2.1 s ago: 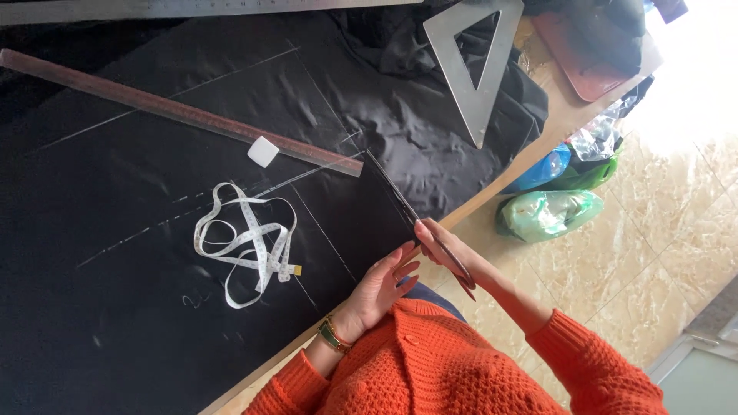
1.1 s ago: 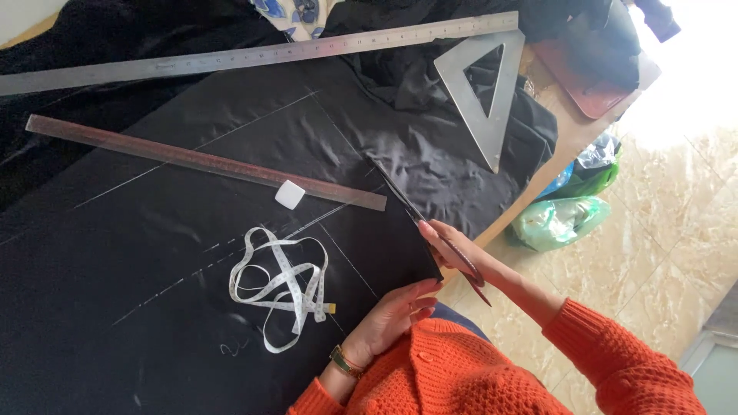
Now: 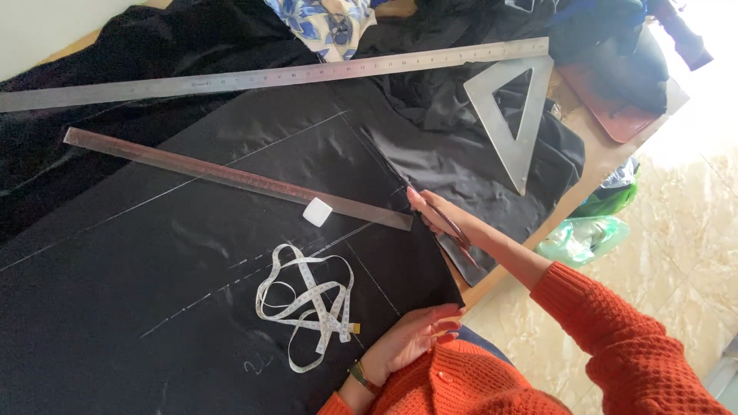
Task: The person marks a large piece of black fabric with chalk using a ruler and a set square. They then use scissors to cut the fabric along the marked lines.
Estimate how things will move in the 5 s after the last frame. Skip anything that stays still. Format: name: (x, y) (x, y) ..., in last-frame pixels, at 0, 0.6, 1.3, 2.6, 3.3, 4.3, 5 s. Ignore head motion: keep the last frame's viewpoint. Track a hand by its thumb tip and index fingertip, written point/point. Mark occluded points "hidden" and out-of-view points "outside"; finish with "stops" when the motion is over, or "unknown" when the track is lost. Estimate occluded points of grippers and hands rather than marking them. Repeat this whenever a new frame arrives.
large tailor's scissors: (415, 194) (409, 188) (392, 166) (461, 244) (428, 356) outside outside
chalk-marked black fabric: (219, 300) (216, 301) (217, 298) (193, 311) (193, 342) (193, 342) (176, 335)
left hand: (435, 313)/(457, 308) (436, 312)/(458, 308) (433, 313)/(457, 309) (439, 325)/(463, 311) (426, 402)/(432, 377) outside outside
right hand: (409, 189)/(413, 214) (402, 180)/(411, 208) (384, 159)/(394, 189) (457, 252)/(469, 261) (442, 379)/(434, 369) outside outside

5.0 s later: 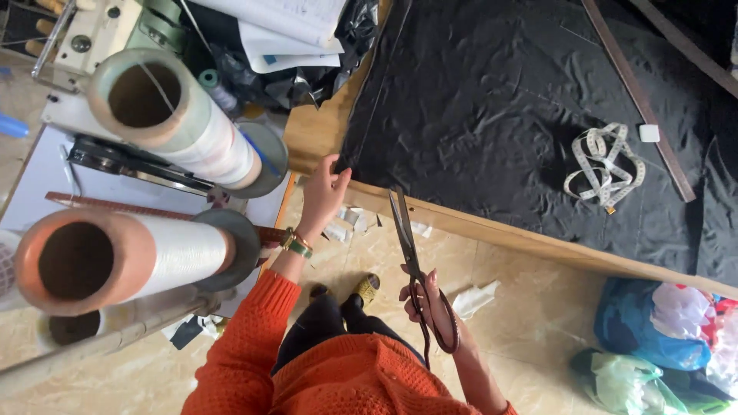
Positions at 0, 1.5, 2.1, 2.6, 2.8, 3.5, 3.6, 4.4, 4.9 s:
large tailor's scissors: (415, 274) (327, 220) (328, 204) (334, 186) (337, 178) (342, 160) (343, 157) (354, 143) (360, 127)
chalk-marked black fabric: (513, 104) (518, 124) (522, 124) (523, 127) (523, 126) (523, 125) (524, 123) (527, 106) (527, 106)
left hand: (350, 170)/(339, 158) (336, 164)/(335, 170) (337, 167)/(334, 174) (335, 171)/(332, 178) (335, 171)/(332, 178) (334, 165)/(329, 172) (332, 165)/(325, 170) (345, 120)/(335, 94) (341, 113)/(337, 118)
right hand: (434, 271)/(403, 267) (329, 219)/(318, 220) (330, 201)/(312, 210) (336, 180)/(316, 198) (341, 174)/(319, 192) (344, 153)/(326, 177) (345, 151)/(325, 176) (358, 132)/(335, 157) (367, 122)/(339, 140)

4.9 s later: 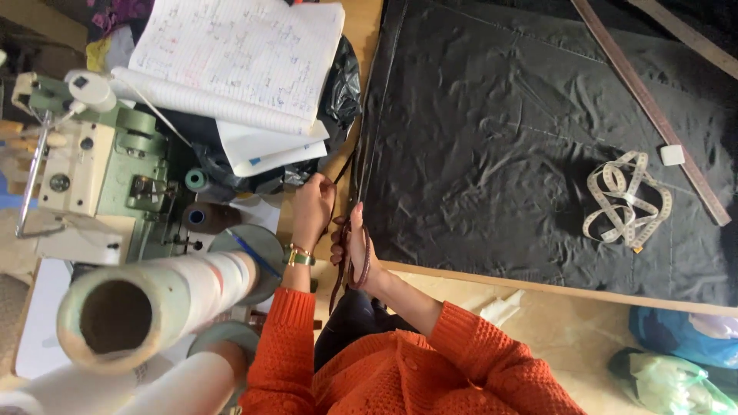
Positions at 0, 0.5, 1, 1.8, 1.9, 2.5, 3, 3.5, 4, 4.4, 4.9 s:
large tailor's scissors: (354, 207) (352, 194) (355, 185) (358, 170) (357, 169) (358, 162) (368, 144) (368, 134) (371, 121) (372, 104) (372, 93)
thin black fabric strip: (344, 171) (345, 158) (346, 154) (346, 156) (346, 154) (342, 152) (345, 152) (341, 151) (339, 157) stops
right hand: (361, 205)/(335, 221) (354, 190)/(337, 210) (358, 180)/(335, 200) (363, 161)/(340, 182) (362, 158)/(340, 180) (361, 155)/(343, 179) (372, 135)/(351, 160) (371, 127)/(351, 150) (372, 115)/(355, 141) (374, 96)/(357, 126) (373, 88)/(369, 124)

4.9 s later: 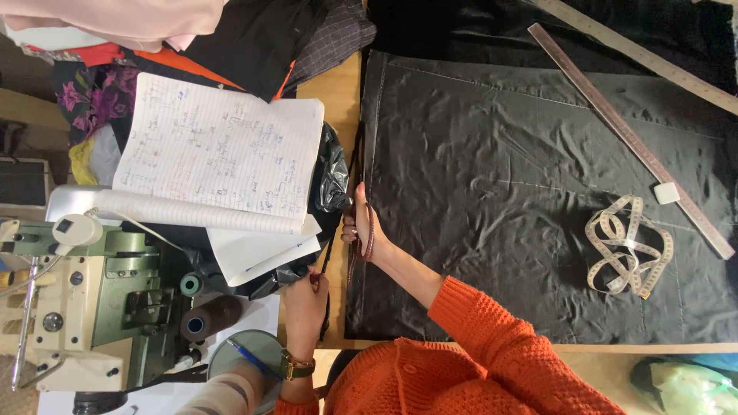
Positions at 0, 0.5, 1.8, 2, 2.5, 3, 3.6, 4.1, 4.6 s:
large tailor's scissors: (360, 187) (362, 167) (364, 130) (363, 127) (362, 118) (362, 107) (366, 98) (464, 208) (476, 288)
thin black fabric strip: (331, 246) (332, 240) (331, 238) (330, 237) (330, 238) (330, 239) (331, 240) (354, 201) (359, 198)
left hand: (321, 279)/(323, 283) (321, 278)/(321, 281) (321, 281)/(322, 281) (319, 281)/(322, 283) (319, 285)/(320, 286) (319, 287)/(319, 286) (323, 285)/(319, 284) (304, 274)/(308, 266) (363, 312)/(343, 297)
right hand: (361, 182)/(360, 216) (362, 160)/(358, 195) (365, 119)/(364, 156) (366, 119)/(338, 144) (364, 111)/(364, 147) (363, 99)/(360, 132) (369, 90)/(360, 119) (476, 208)/(452, 238) (493, 295)/(459, 308)

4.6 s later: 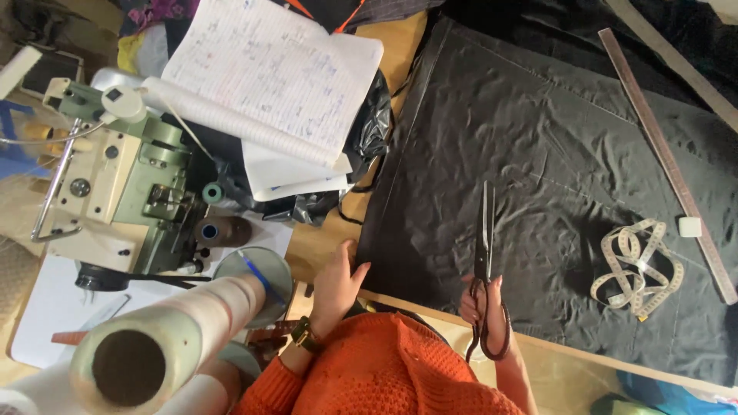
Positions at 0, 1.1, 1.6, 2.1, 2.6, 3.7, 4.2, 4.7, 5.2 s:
large tailor's scissors: (483, 267) (546, 293) (554, 302) (549, 334) (614, 397) outside outside outside outside
chalk-marked black fabric: (548, 202) (574, 199) (553, 192) (553, 192) (553, 192) (553, 192) (553, 192) (553, 192) (575, 187)
reddish translucent ruler: (669, 167) (669, 167) (669, 167) (669, 167) (669, 167) (680, 162) (611, 186) (576, 190) (576, 190)
left hand: (368, 264)/(351, 245) (448, 277)/(463, 262) (409, 262)/(399, 245) (439, 269)/(427, 236) (514, 299)/(517, 260) (734, 181)/outside (663, 195)/(678, 191) (724, 221)/(730, 212) outside
right hand: (499, 278)/(461, 284) (563, 306)/(519, 305) (568, 311)/(530, 308) (550, 345)/(542, 363) (621, 413)/(586, 384) outside outside outside outside

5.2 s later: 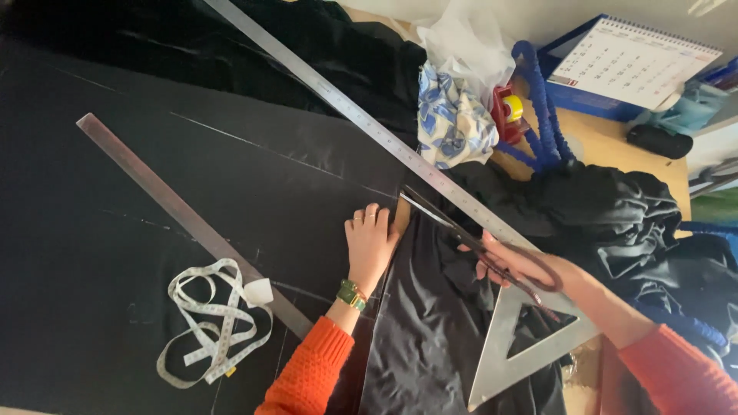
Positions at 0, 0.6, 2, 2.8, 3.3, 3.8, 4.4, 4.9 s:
large tailor's scissors: (475, 246) (456, 199) (447, 198) (422, 189) (392, 178) (358, 168) (331, 163) (309, 156)
chalk-marked black fabric: (150, 231) (147, 225) (145, 227) (144, 227) (140, 229) (137, 233) (129, 234) (128, 234)
left hand: (391, 227)/(385, 216) (384, 220)/(385, 217) (383, 220)/(384, 220) (385, 221)/(386, 224) (384, 221)/(384, 224) (382, 223)/(381, 228) (379, 229)/(378, 232) (376, 230)/(376, 234)
right hand: (480, 226)/(462, 254) (476, 202)/(475, 225) (451, 205)/(444, 209) (420, 190)/(415, 195) (396, 184)/(395, 194) (356, 174)/(359, 183) (337, 167)/(341, 177) (312, 158)/(317, 163)

